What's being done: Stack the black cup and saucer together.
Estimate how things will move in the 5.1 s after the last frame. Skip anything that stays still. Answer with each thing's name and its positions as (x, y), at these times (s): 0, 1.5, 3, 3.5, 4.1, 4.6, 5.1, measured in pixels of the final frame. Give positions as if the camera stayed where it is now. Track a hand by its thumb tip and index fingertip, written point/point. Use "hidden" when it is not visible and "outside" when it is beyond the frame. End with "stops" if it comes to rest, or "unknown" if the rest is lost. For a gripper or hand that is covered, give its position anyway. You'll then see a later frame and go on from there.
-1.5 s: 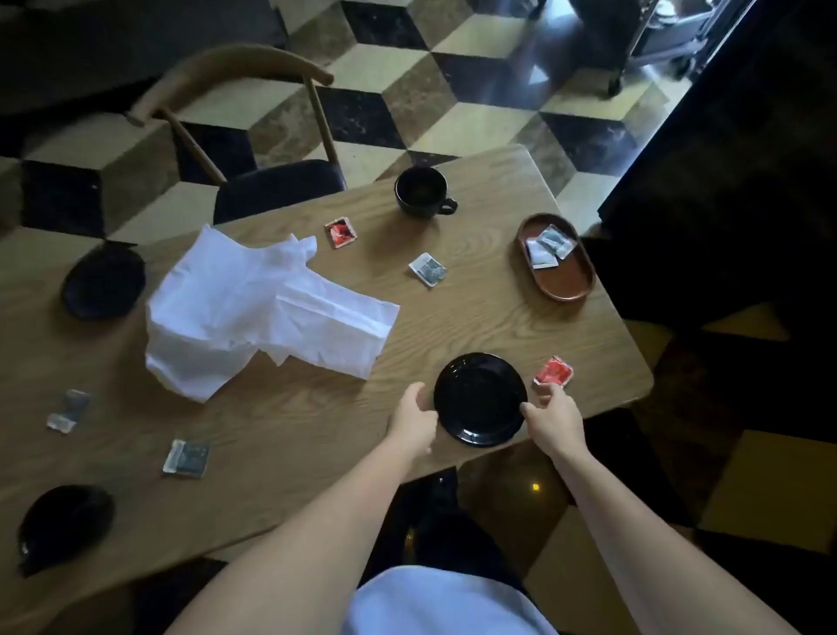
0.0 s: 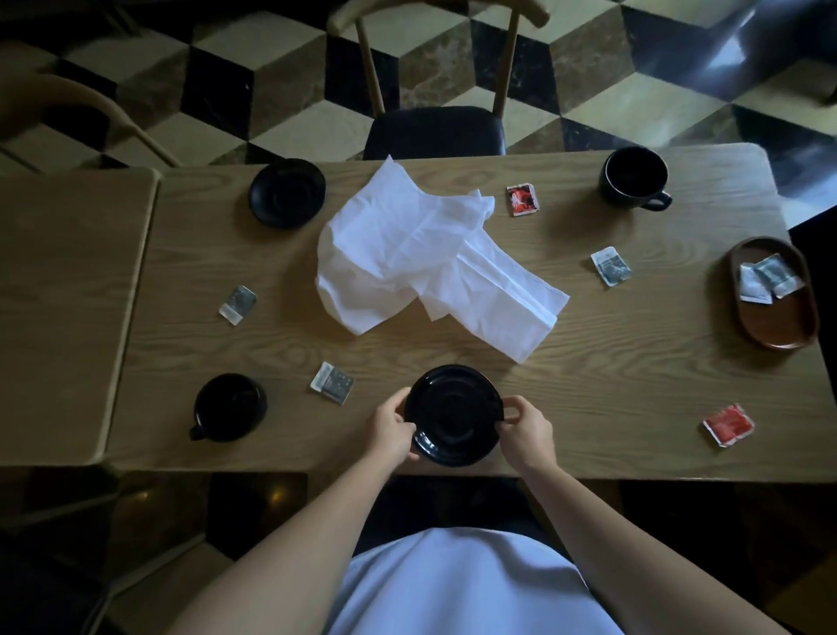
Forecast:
matte black saucer: (286, 192) (286, 192) (449, 171) (446, 178) stops
black cup: (229, 406) (229, 406) (229, 406) (229, 406) (229, 406) (232, 406) (338, 395)
left hand: (409, 427)/(406, 385) (273, 217)/(267, 229) (415, 178)/(417, 156) (413, 171)/(406, 166) (243, 402)/(242, 396) (208, 422)/(186, 433) (314, 408)/(312, 391)
right hand: (502, 425)/(493, 407) (332, 185)/(344, 194) (477, 182)/(482, 192) (479, 180)/(481, 196) (341, 356)/(344, 361) (252, 395)/(257, 387) (366, 396)/(355, 390)

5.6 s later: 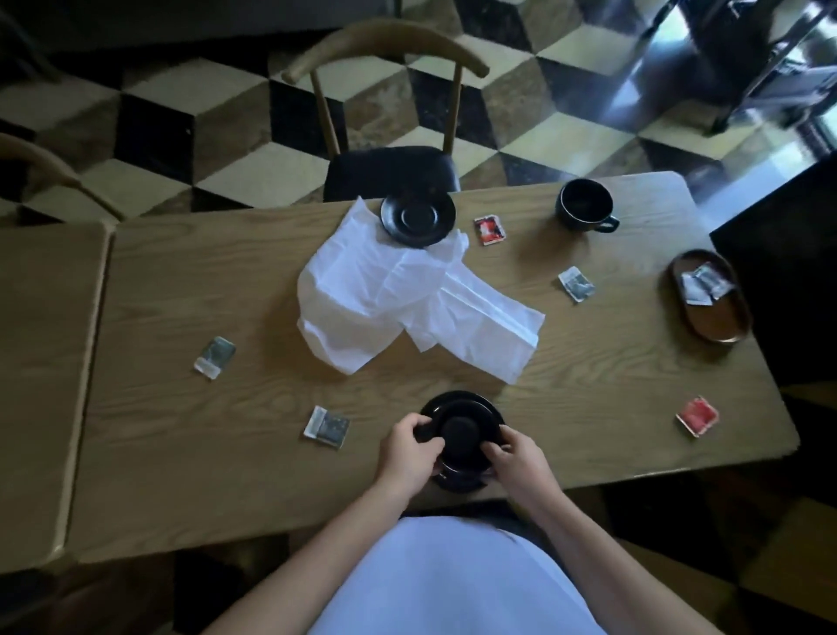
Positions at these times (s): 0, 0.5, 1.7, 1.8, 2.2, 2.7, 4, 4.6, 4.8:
black cup: (585, 206) (585, 206) (585, 206) (585, 206) (585, 206) (582, 207) (421, 202) stops
left hand: (439, 442)/(434, 427) (438, 446)/(433, 433) (458, 312)/(459, 308) (493, 272)/(494, 266) (570, 206)/(551, 200) (567, 208)/(562, 204) (403, 205)/(398, 205) stops
right hand: (487, 447)/(476, 437) (484, 446)/(477, 434) (530, 369)/(528, 383) (556, 322)/(552, 331) (605, 217)/(619, 219) (596, 219)/(594, 219) (446, 204)/(436, 200) (441, 210)/(434, 205) (437, 209)/(435, 205)

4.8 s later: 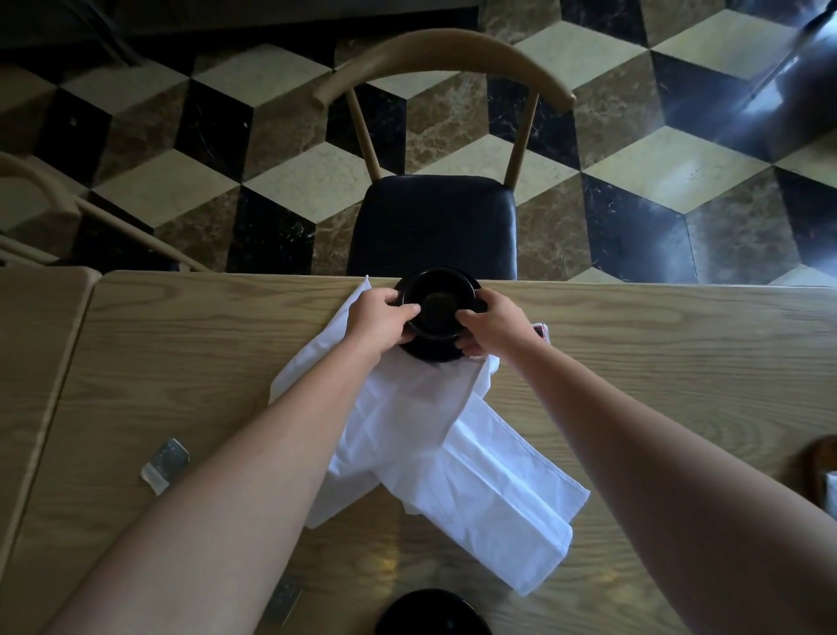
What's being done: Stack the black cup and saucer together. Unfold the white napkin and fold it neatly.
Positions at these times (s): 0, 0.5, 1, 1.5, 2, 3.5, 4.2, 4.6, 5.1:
white cloth napkin: (392, 412) (392, 412) (392, 412) (347, 444) (250, 589) hidden outside outside (87, 510)
left hand: (417, 308)/(411, 304) (460, 421)/(444, 412) (441, 439)/(434, 437) (450, 567)/(450, 563) outside unknown
right hand: (460, 313)/(460, 302) (498, 397)/(499, 398) (450, 418)/(452, 430) (433, 484)/(431, 494) outside unknown

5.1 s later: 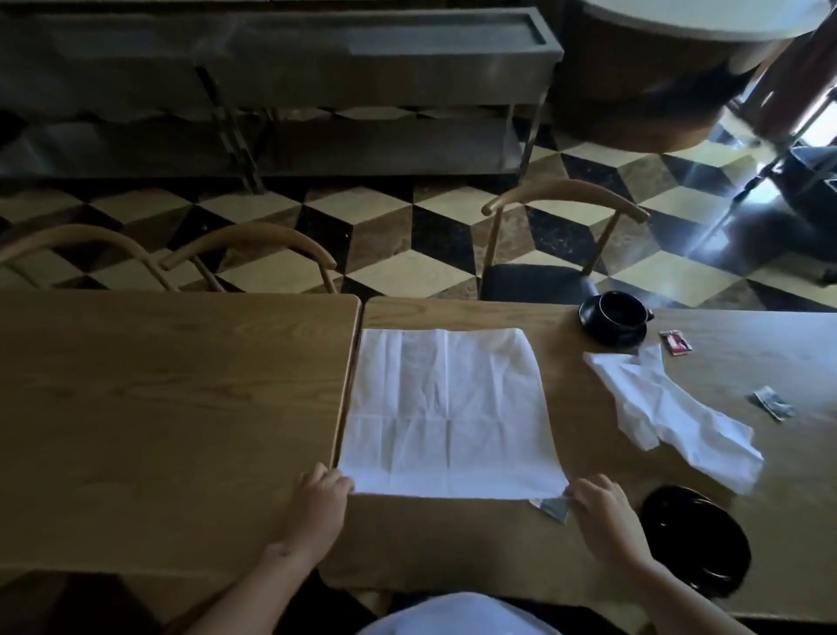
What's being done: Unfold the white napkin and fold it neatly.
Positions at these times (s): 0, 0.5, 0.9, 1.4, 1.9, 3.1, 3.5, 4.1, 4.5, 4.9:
white cloth napkin: (447, 415) (443, 426) (444, 394) (447, 384) (444, 392) (443, 383) (443, 383) (439, 358) (465, 333) (471, 317)
left hand: (335, 513)/(348, 510) (333, 486)/(341, 479) (335, 389)/(332, 382) (359, 339)/(358, 335) (359, 339)/(355, 334) (366, 411)/(387, 422) (516, 423)/(522, 426) (499, 397)/(500, 398) (423, 344)/(435, 344) (424, 250)/(428, 255)
right hand: (570, 503)/(566, 505) (568, 505)/(562, 500) (562, 395)/(561, 397) (539, 343)/(539, 345) (526, 341)/(528, 347) (530, 391)/(524, 392) (498, 352)/(496, 337) (458, 324)/(472, 328) (498, 273)/(486, 288) (524, 251)/(523, 250)

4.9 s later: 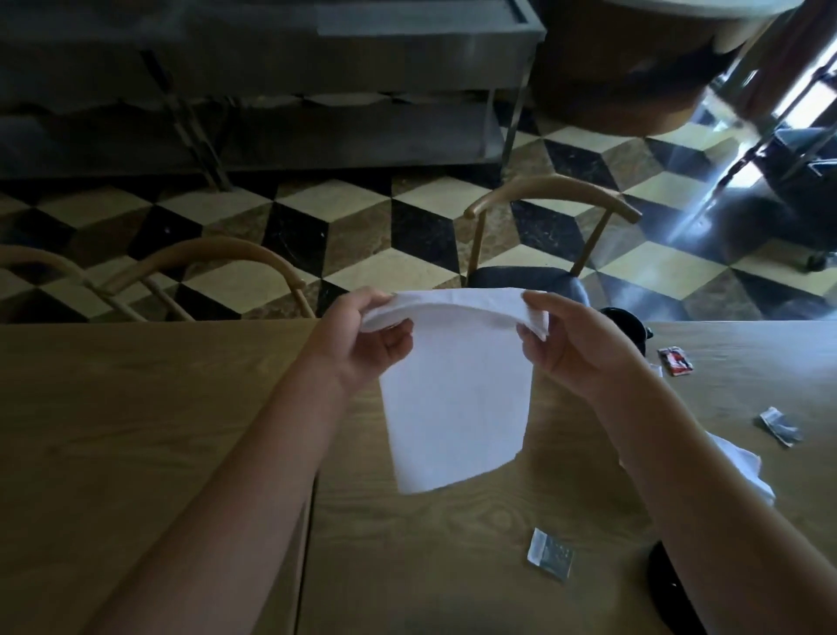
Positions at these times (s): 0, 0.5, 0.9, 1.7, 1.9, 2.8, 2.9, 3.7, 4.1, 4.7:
white cloth napkin: (456, 382) (441, 343) (441, 458) (438, 403) (438, 397) (436, 394) (436, 389) (436, 399) (438, 398) (441, 509)
left hand: (396, 300)/(402, 307) (390, 345)/(390, 345) (400, 568)/(397, 572) (381, 397)/(378, 400) (388, 364)/(384, 367) (385, 348)/(383, 353) (400, 367)/(400, 374) (379, 442)/(379, 446) (391, 427)/(383, 429) (385, 569)/(376, 569)
right hand: (518, 300)/(517, 304) (510, 350)/(514, 353) (508, 550)/(508, 557) (493, 388)/(492, 399) (485, 365)/(488, 380) (476, 348)/(482, 351) (461, 363)/(463, 363) (494, 437)/(498, 438) (493, 423)/(490, 433) (506, 545)/(510, 562)

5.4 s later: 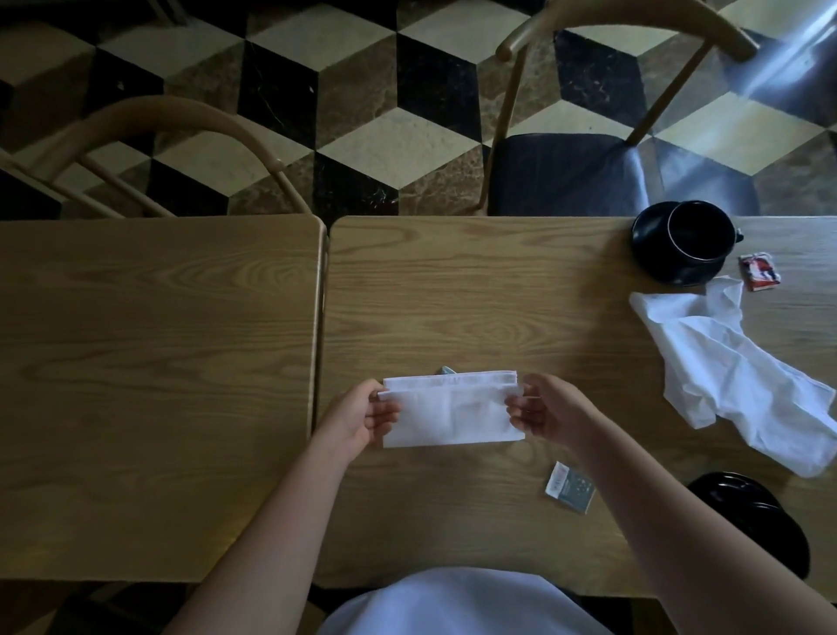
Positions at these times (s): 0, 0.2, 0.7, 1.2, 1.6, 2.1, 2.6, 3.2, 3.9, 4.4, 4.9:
white cloth napkin: (452, 408) (452, 407) (451, 398) (450, 408) (445, 409) (403, 413) (452, 421) (452, 410) (449, 391) (449, 384) (448, 394)
left hand: (384, 391)/(389, 396) (384, 385)/(395, 391) (447, 414)/(445, 422) (394, 421)/(399, 428) (416, 443)/(423, 450) (453, 473)/(442, 447) (433, 454)/(430, 452) (422, 422)/(432, 429) (443, 419)/(442, 407) (444, 418)/(430, 391) (421, 393)/(411, 388)
right hand: (522, 384)/(520, 392) (517, 379)/(511, 383) (442, 433)/(439, 431) (500, 428)/(496, 438) (475, 400)/(477, 370) (438, 403)/(433, 391) (477, 460)/(481, 468) (480, 431)/(474, 436) (483, 395)/(473, 388) (451, 416)/(455, 411) (478, 394)/(493, 388)

